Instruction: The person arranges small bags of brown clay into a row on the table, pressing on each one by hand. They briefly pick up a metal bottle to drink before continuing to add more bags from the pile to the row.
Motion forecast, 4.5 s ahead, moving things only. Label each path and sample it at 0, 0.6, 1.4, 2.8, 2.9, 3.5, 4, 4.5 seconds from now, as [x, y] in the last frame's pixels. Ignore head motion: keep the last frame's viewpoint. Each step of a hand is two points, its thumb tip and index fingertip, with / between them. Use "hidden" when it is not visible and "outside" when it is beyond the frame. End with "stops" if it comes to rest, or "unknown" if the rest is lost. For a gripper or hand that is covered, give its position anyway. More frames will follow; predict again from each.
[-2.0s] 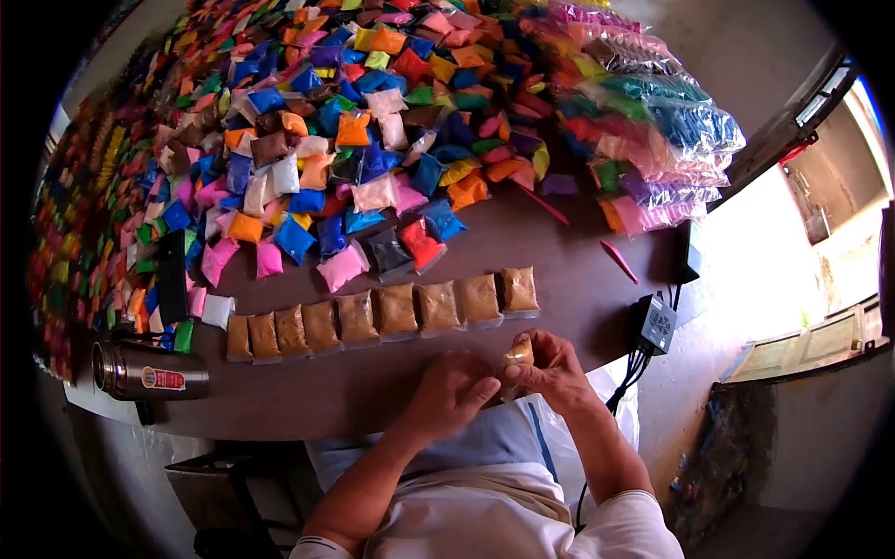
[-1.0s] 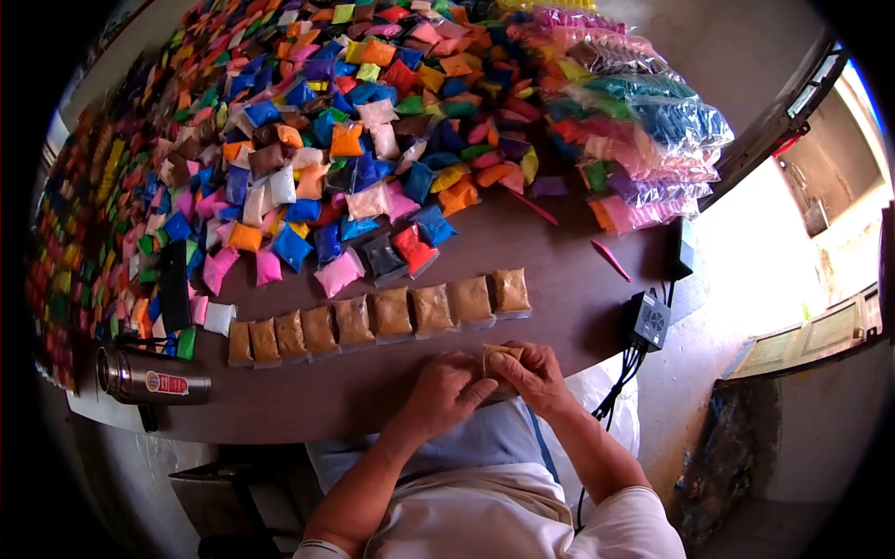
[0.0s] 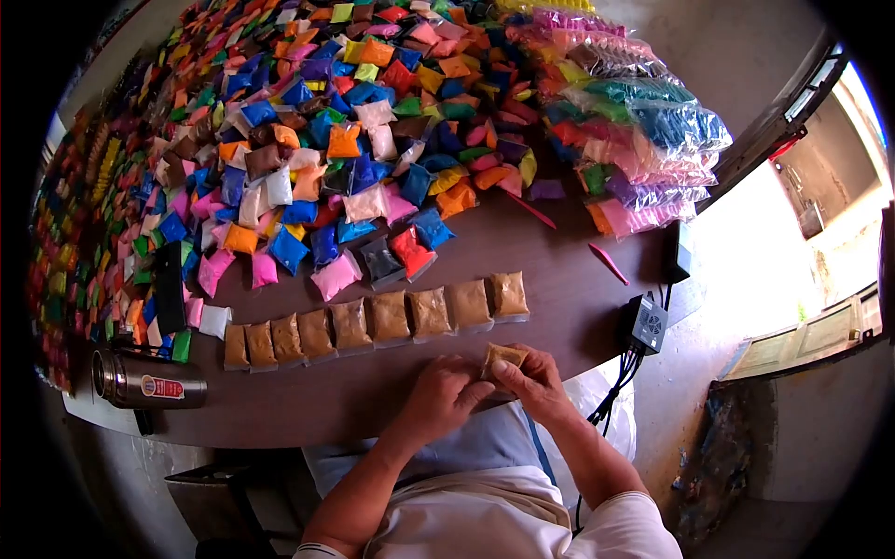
brown clay bag: [503, 361] [504, 358] [516, 358] [532, 268] stops
brown clay bag: [508, 295] [508, 295] [508, 295] [497, 268] stops
brown clay bag: [468, 305] [468, 305] [468, 305] [468, 305] [465, 305] [467, 280] stops
brown clay bag: [389, 317] [389, 317] [389, 317] [389, 317] [389, 317] [388, 315] [393, 305] [397, 296]
brown clay bag: [350, 326] [350, 326] [350, 326] [350, 326] [350, 326] [350, 326] [356, 308] [362, 304]
right hand: [500, 365]/[489, 359] [502, 361]/[492, 359] [523, 361]/[508, 350] [486, 301]/[489, 276] [456, 321]/[456, 292] [394, 331]/[379, 300] [357, 332]/[333, 302] [297, 354]/[274, 335]

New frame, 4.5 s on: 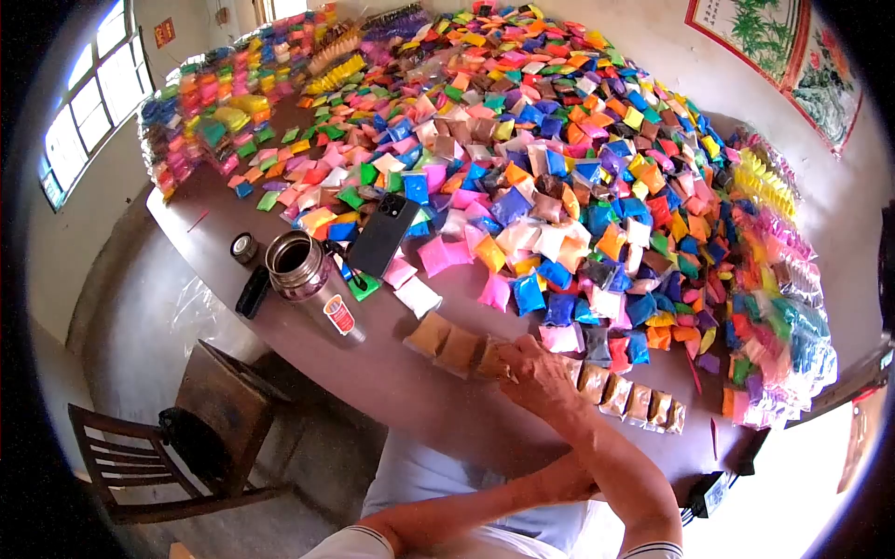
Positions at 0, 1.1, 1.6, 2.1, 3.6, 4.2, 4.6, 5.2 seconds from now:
brown clay bag: [494, 359] hidden [514, 352] stops
left hand: [616, 489]/[625, 474] [610, 489]/[606, 486] [628, 477]/[610, 471] [600, 469]/[597, 465] [637, 472]/[616, 467] [627, 475]/[605, 472] [633, 472]/[611, 469] [631, 469]/[613, 471]
right hand: [502, 381]/[496, 356] [483, 348]/[486, 329] [644, 325]/[655, 298] [676, 309]/[685, 285] [678, 264]/[681, 242] [631, 279]/[634, 258] [675, 286]/[684, 286] [655, 257]/[665, 255]

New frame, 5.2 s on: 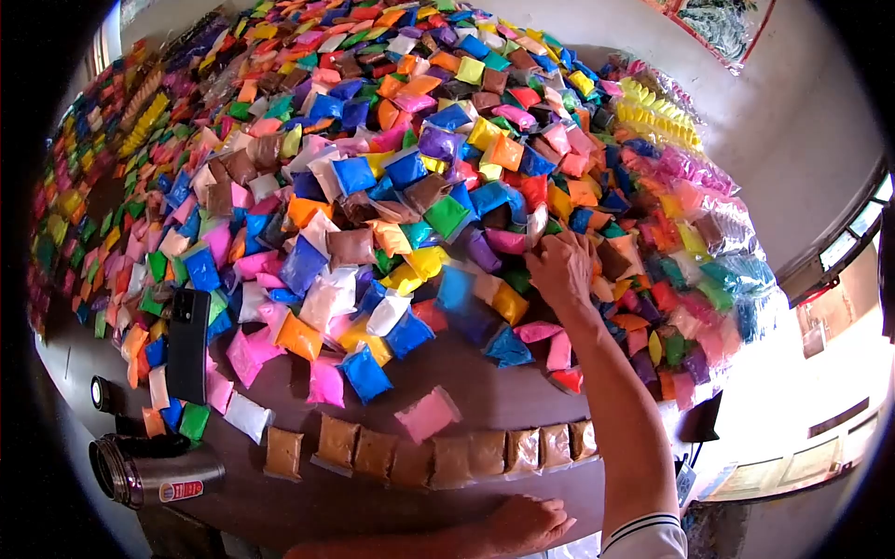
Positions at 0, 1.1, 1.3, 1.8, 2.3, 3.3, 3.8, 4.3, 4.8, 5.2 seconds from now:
brown clay bag: hidden [562, 271] [584, 368] [597, 500] [598, 507] [591, 505] [601, 505] [607, 502] [603, 508] [598, 508]
left hand: [570, 525]/[551, 526] [569, 524]/[546, 523] [568, 524]/[550, 520] [579, 511]/[563, 512] stops
right hand: [531, 255]/[544, 248] [581, 268]/[572, 262] [604, 371]/[598, 350] [591, 515]/[591, 499] [592, 514]/[581, 497] [598, 499]/[578, 499] [591, 506]/[577, 504] [593, 507]/[579, 499] [589, 511]/[574, 506] [601, 498]/[576, 501]

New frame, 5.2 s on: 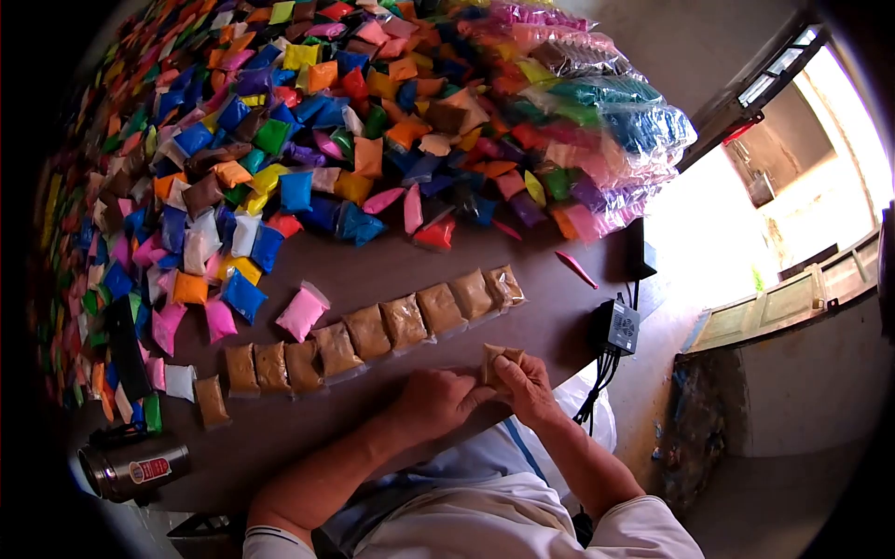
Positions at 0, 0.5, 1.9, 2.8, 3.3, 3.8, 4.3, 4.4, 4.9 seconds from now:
brown clay bag: [501, 365] [500, 363] [548, 278] [527, 267] stops
brown clay bag: [366, 334] [366, 334] [366, 334] [366, 334] [366, 334] [364, 334] [348, 323] stops
left hand: [488, 389]/[474, 386] [490, 389]/[472, 390] [488, 386]/[466, 391] [487, 387]/[468, 392] [484, 387]/[467, 392] [481, 382]/[488, 361] [491, 384]/[491, 369] stops
right hand: [506, 354]/[484, 365] [496, 370]/[483, 366] [541, 282]/[545, 272] [511, 281]/[519, 262] [445, 314]/[450, 282] [382, 343]/[368, 307] [321, 375]/[304, 346] [310, 391]/[291, 366] [280, 399]/[254, 368]

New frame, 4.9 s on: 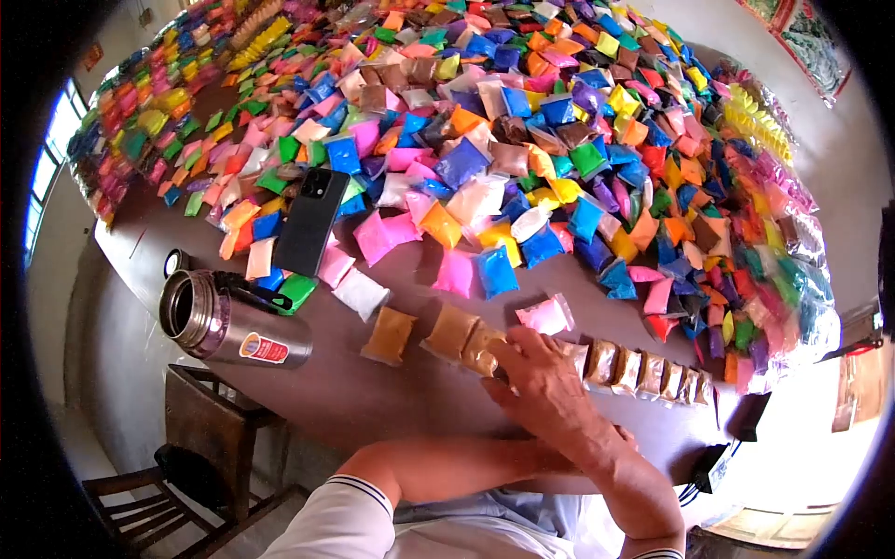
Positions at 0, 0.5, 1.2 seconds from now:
brown clay bag: [450, 331] [443, 351] [448, 355]
pink clay bag: [545, 317] [545, 317] [573, 278]
left hand: [632, 465]/[637, 455] [635, 468]/[643, 458] [636, 446]/[648, 439]
right hand: [496, 385]/[495, 347] [463, 387]/[454, 363] [576, 289]/[583, 276]

